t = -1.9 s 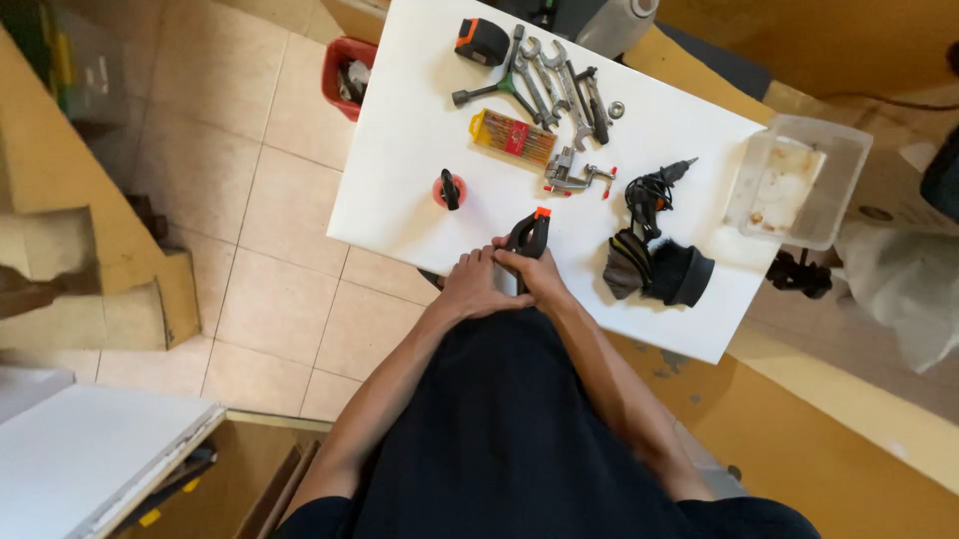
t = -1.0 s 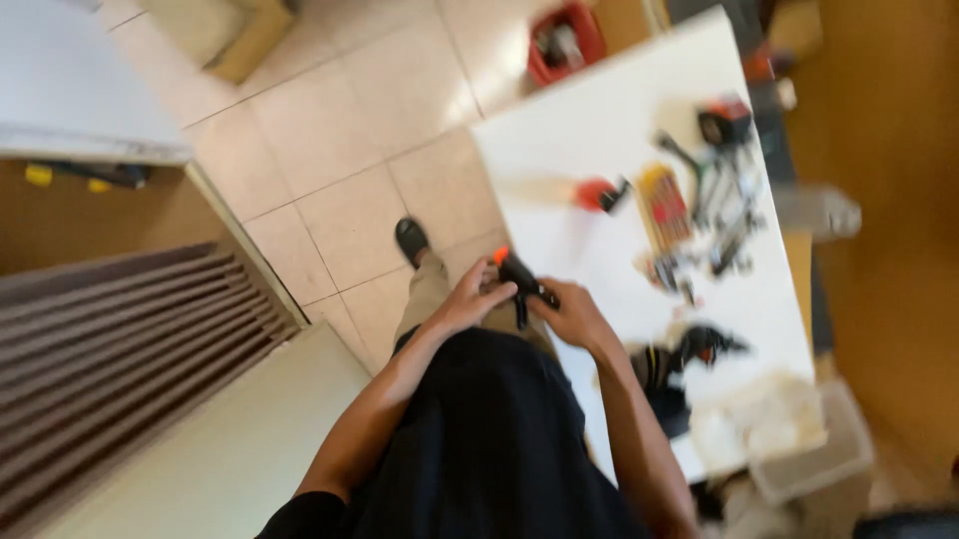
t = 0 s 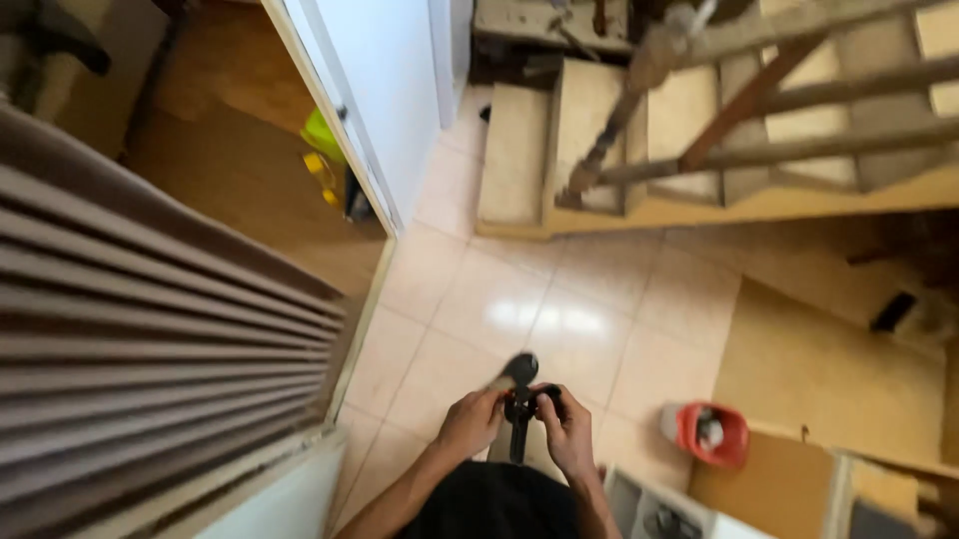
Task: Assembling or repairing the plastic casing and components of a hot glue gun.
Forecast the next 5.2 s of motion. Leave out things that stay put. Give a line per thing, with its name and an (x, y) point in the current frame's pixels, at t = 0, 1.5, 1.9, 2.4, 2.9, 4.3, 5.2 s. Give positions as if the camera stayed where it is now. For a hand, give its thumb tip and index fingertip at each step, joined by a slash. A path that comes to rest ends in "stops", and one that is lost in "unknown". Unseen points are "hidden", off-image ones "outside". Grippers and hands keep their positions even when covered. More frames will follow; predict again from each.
black spring clamp with orange tips: (520, 409) (500, 92) (498, 25) outside outside outside hidden
left hand: (500, 404)/(504, 390) (503, 112)/(499, 87) (507, 41)/(501, 24) outside outside outside outside
right hand: (541, 397)/(533, 389) (504, 81)/(508, 93) (504, 16)/(503, 22) outside outside outside outside

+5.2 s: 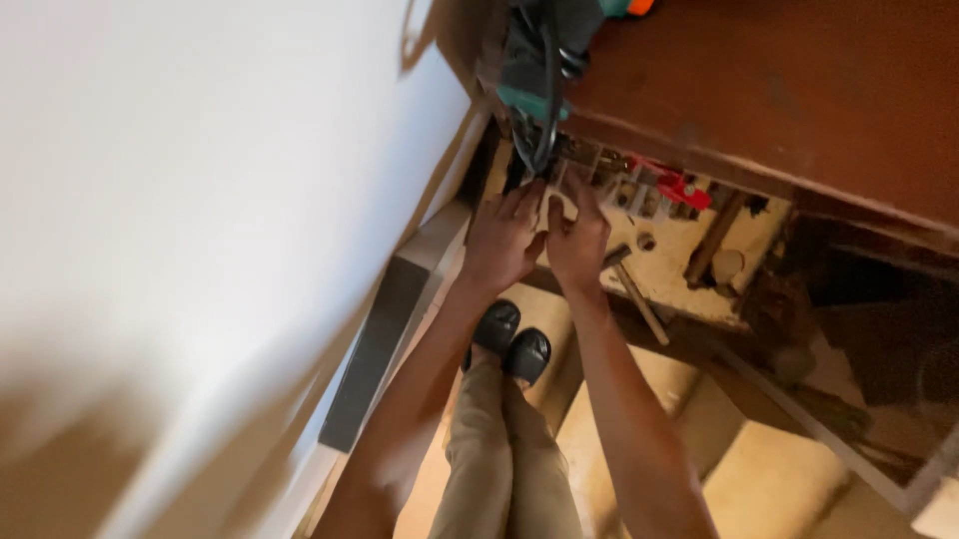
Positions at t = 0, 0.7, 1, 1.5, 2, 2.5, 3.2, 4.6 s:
left hand: (543, 234)/(540, 181) (502, 537)/(508, 498) outside outside outside outside outside outside
right hand: (555, 196)/(566, 166) (569, 500)/(570, 473) outside outside outside outside outside outside

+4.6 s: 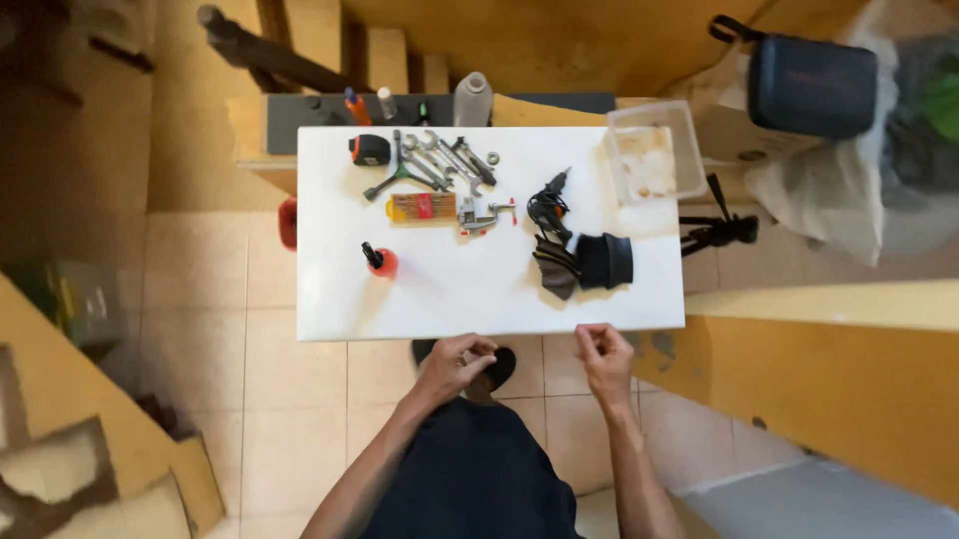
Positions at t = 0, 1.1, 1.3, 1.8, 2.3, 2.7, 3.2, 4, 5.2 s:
black corded hot glue gun: (548, 205) (545, 206) (542, 206) (503, 229) (447, 288) (453, 288) (464, 279) (449, 281) (422, 266)
left hand: (491, 358)/(491, 348) (524, 219)/(541, 171) (534, 217)/(538, 172) (509, 238)/(493, 200) (445, 301)/(424, 271) (430, 306)/(420, 269) (418, 273)/(426, 255) (446, 299)/(431, 279) (399, 276)/(401, 258)
right hand: (580, 331)/(578, 331) (554, 227)/(561, 208) (554, 222)/(561, 210) (520, 251)/(527, 236) (464, 313)/(464, 291) (454, 315)/(465, 294) (470, 303)/(481, 291) (470, 310)/(471, 293) (489, 305)/(474, 294)

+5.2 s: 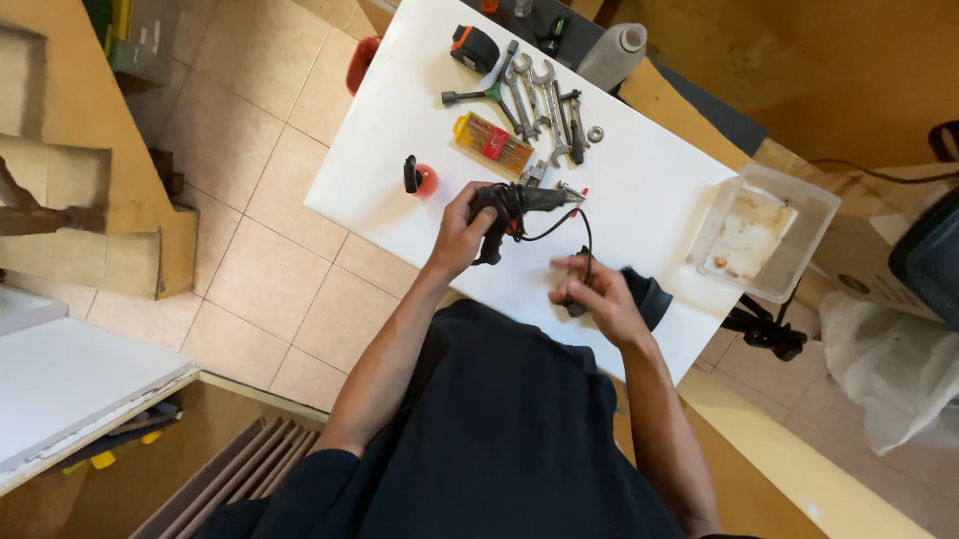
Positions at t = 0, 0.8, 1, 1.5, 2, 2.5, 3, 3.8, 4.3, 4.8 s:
black corded hot glue gun: (509, 202) (507, 189) (522, 213) (511, 216) (518, 185) (521, 246) (500, 184) (505, 222) (501, 198) (527, 254)
left hand: (491, 210)/(501, 192) (483, 195)/(495, 182) (499, 215)/(517, 197) (498, 218)/(502, 202) (495, 189)/(504, 168) (505, 246)/(516, 228) (479, 192)/(487, 178) (491, 222)/(495, 208) (488, 201)/(487, 185) (511, 246)/(533, 234)
right hand: (567, 283)/(555, 263) (541, 275)/(538, 274) (542, 258)/(537, 259) (617, 236)/(610, 223) (533, 306)/(516, 255) (583, 229)/(588, 171) (546, 271)/(531, 283) (602, 266)/(577, 254) (603, 247)/(590, 263) (587, 209)/(573, 214)

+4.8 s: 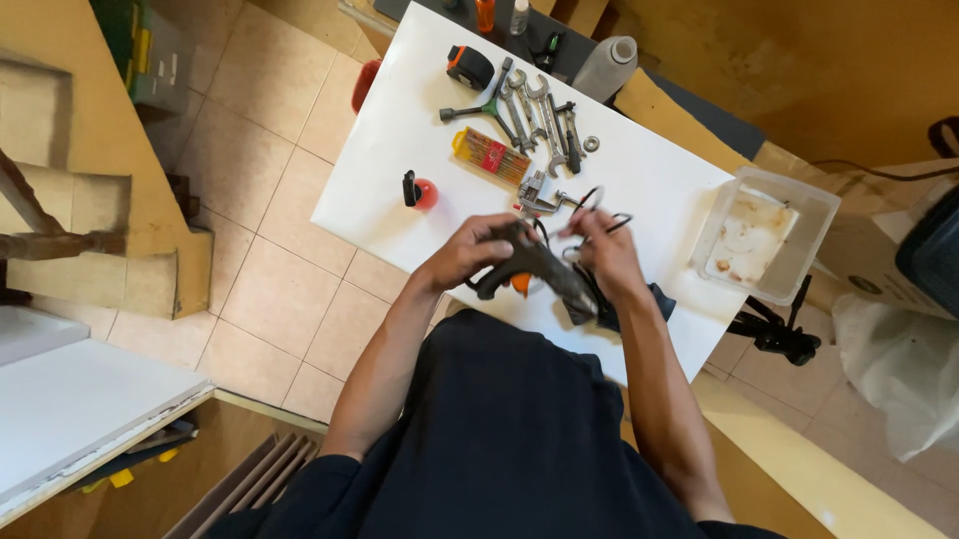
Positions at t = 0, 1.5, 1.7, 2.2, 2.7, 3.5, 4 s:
black corded hot glue gun: (527, 259) (509, 245) (503, 208) (537, 172) (557, 205) (518, 222) (503, 220)
black bristle brush: (655, 304) (655, 304) (655, 304) (655, 304) (655, 304) (655, 304) (661, 284)
gray cloth with black and yellow trim: (584, 302) (584, 302) (584, 302) (584, 302) (584, 302) (621, 260) (627, 258)
left hand: (511, 251)/(533, 239) (503, 235)/(508, 228) (491, 217)/(487, 205) (525, 196)/(518, 174) (546, 215)/(547, 197) (511, 236)/(507, 224) (500, 236)/(494, 222)
right hand: (586, 214)/(573, 220) (697, 239)/(678, 250) (637, 297)/(622, 313) (544, 261)/(542, 267) (524, 255)/(532, 260) (587, 288)/(615, 277) (650, 300)/(701, 308)

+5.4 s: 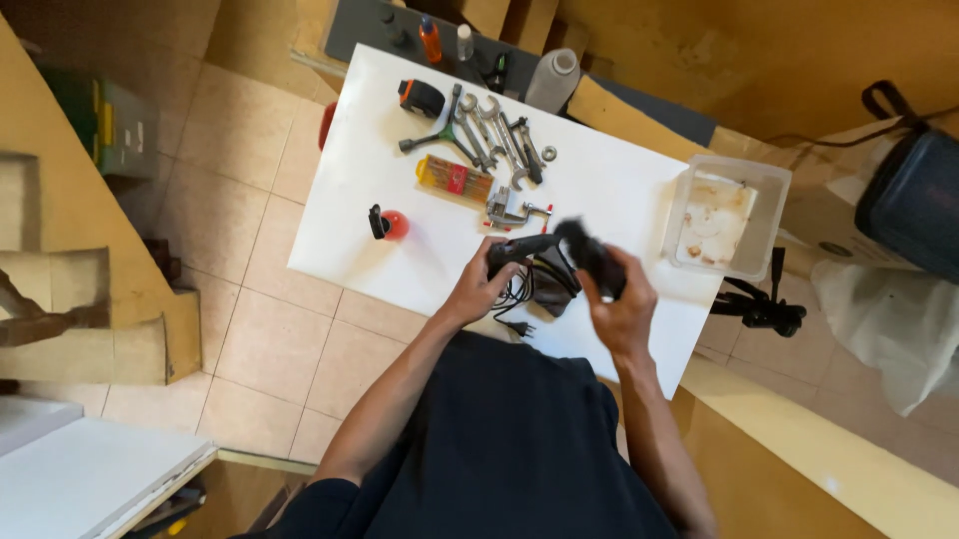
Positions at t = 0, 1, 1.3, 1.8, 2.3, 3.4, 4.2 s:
black corded hot glue gun: (517, 250) (513, 255) (508, 257) (504, 262) (507, 262) (497, 258) (496, 257)
black bristle brush: (593, 259) (623, 279) (593, 273) (604, 298) (678, 320) (698, 353) (651, 354)
left hand: (517, 266)/(513, 246) (512, 273)/(504, 249) (510, 274)/(503, 251) (509, 279)/(499, 259) (511, 279)/(503, 262) (498, 274)/(492, 260) (497, 272)/(491, 253)
right hand: (578, 272)/(607, 246) (575, 275)/(598, 247) (564, 269)/(583, 247) (566, 261)/(584, 237) (568, 269)/(582, 244) (574, 253)/(587, 226) (579, 254)/(589, 233)

